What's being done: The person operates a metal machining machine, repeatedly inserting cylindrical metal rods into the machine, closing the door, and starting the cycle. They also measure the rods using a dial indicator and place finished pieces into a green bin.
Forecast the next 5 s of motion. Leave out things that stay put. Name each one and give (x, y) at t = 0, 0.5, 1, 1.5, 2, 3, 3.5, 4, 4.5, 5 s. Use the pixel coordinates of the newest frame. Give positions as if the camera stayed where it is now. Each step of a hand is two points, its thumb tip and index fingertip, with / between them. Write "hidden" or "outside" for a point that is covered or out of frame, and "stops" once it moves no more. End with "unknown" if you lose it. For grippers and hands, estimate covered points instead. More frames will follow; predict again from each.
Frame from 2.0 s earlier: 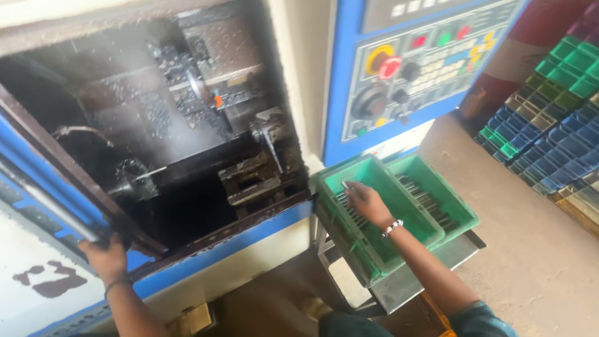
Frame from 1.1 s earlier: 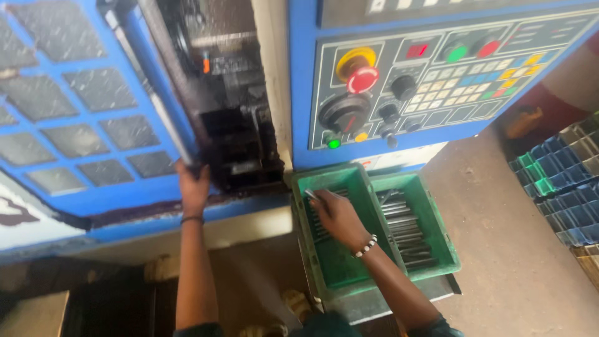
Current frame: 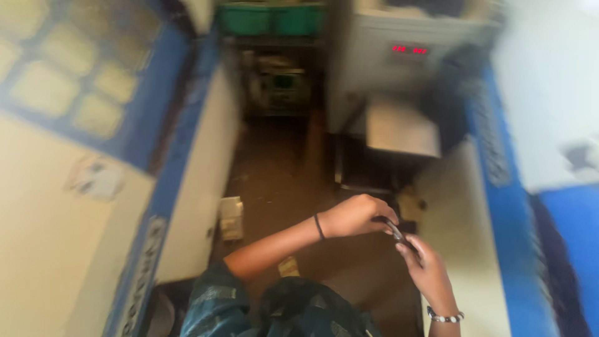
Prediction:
machined steel rod: (400, 238) (309, 181) (261, 158) (273, 105) (318, 102) outside outside outside outside outside
machined steel rod: hidden hidden hidden hidden hidden hidden outside (371, 0) (390, 22) (386, 19)
left hand: (389, 233)/(395, 223) (292, 185)/(300, 179) (251, 166)/(251, 154) (268, 109)/(267, 102) (270, 79)/(270, 73) outside outside (374, 3)/(375, 6) (391, 24)/(388, 25) (387, 23)/(387, 20)
right hand: (399, 247)/(403, 238) (311, 187)/(308, 179) (276, 163)/(268, 154) (280, 108)/(275, 97) (316, 97)/(314, 100) outside outside outside outside outside

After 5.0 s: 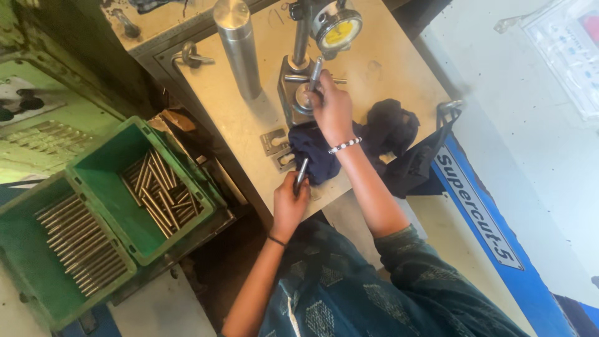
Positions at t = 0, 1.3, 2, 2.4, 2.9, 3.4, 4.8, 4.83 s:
machined steel rod: (314, 77) (318, 72) (316, 67) (340, 117) (435, 245) outside outside outside
machined steel rod: (300, 176) (301, 173) (299, 170) (289, 166) (305, 219) outside outside outside
left hand: (305, 183)/(303, 177) (306, 178)/(303, 176) (304, 176)/(301, 172) (297, 170)/(297, 164) (310, 227)/(314, 219) outside outside outside
right hand: (307, 92)/(317, 76) (310, 91)/(320, 74) (308, 88)/(318, 71) (325, 126)/(331, 120) (433, 236)/(429, 235) outside/(415, 336) outside outside

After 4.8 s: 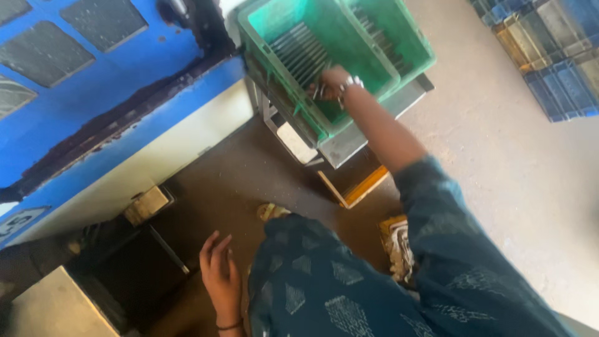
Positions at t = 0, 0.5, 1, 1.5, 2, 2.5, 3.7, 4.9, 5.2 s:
left hand: (230, 252)/(229, 237) (225, 255)/(217, 244) (162, 332)/(151, 329) outside outside outside outside outside outside
right hand: (313, 72)/(309, 71) (322, 60)/(323, 57) unknown

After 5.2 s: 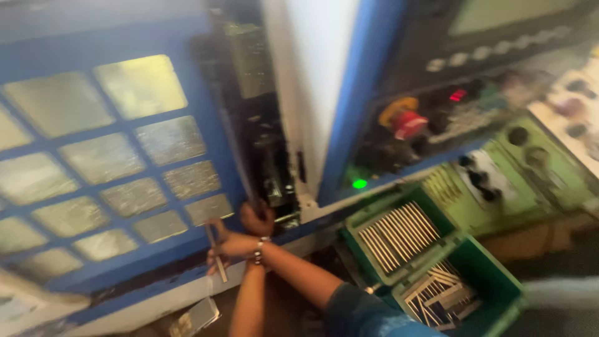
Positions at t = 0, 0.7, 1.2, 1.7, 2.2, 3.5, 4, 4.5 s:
blue sliding machine door with yellowish windows: (112, 159) (147, 162) (142, 159) (111, 164) (104, 173) outside outside outside
blank steel rod: (216, 253) (206, 247) (198, 248) (180, 252) (147, 269) (182, 189) (156, 203) (153, 201)
machined steel rod: hidden hidden hidden hidden hidden (174, 202) (171, 221) (167, 216)
left hand: (267, 194)/(252, 190) (276, 198)/(251, 184) (270, 203)/(258, 191) (253, 207)/(235, 193) (220, 214)/(208, 212) (80, 297)/(77, 302) (75, 304)/(73, 308) (78, 311)/(72, 315)
right hand: (205, 252)/(198, 224) (191, 245)/(202, 212) (184, 248)/(196, 211) (166, 254)/(180, 216) (140, 267)/(150, 234) (205, 174)/(188, 182) (169, 185)/(166, 198) (148, 233)/(173, 197)

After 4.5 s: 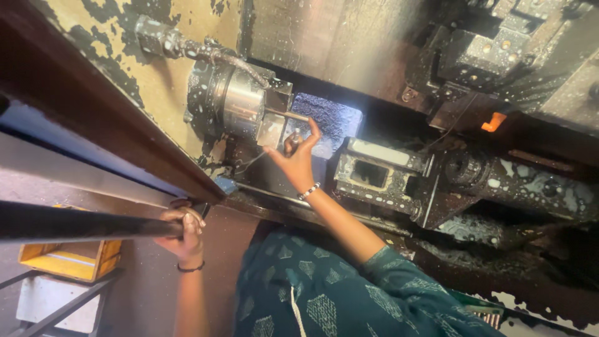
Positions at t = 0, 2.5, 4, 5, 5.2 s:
blue sliding machine door with yellowish windows: (84, 150) (216, 127) (367, 180) (348, 183) (348, 183)
machined steel rod: (294, 142) outside outside outside outside
left hand: (189, 214)/(183, 215) (266, 178)/(251, 159) (509, 336)/(518, 320) outside outside
right hand: (268, 150)/(309, 121) outside outside outside outside

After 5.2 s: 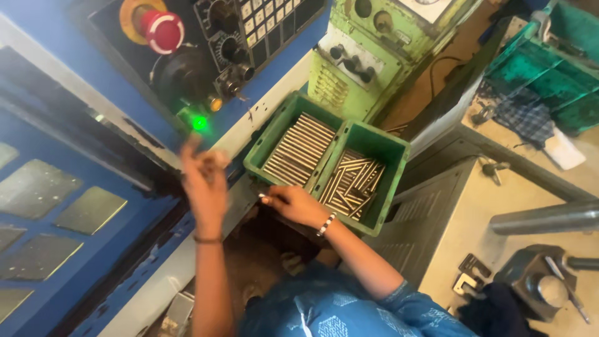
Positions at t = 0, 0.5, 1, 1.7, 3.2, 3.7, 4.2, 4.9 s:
machined steel rod: (268, 197) (249, 242) (307, 312) outside outside outside outside outside
small flat metal snap gauge: hidden hidden hidden (439, 333) (422, 306) (446, 314) (446, 314) hidden
left hand: (224, 159)/(211, 142) (236, 244)/(237, 233) (302, 315)/(307, 307) (420, 335)/(449, 323) (430, 309)/(430, 298) outside outside outside
right hand: (264, 201)/(268, 200) (250, 251)/(258, 247) (309, 325)/(320, 320) outside outside outside outside outside

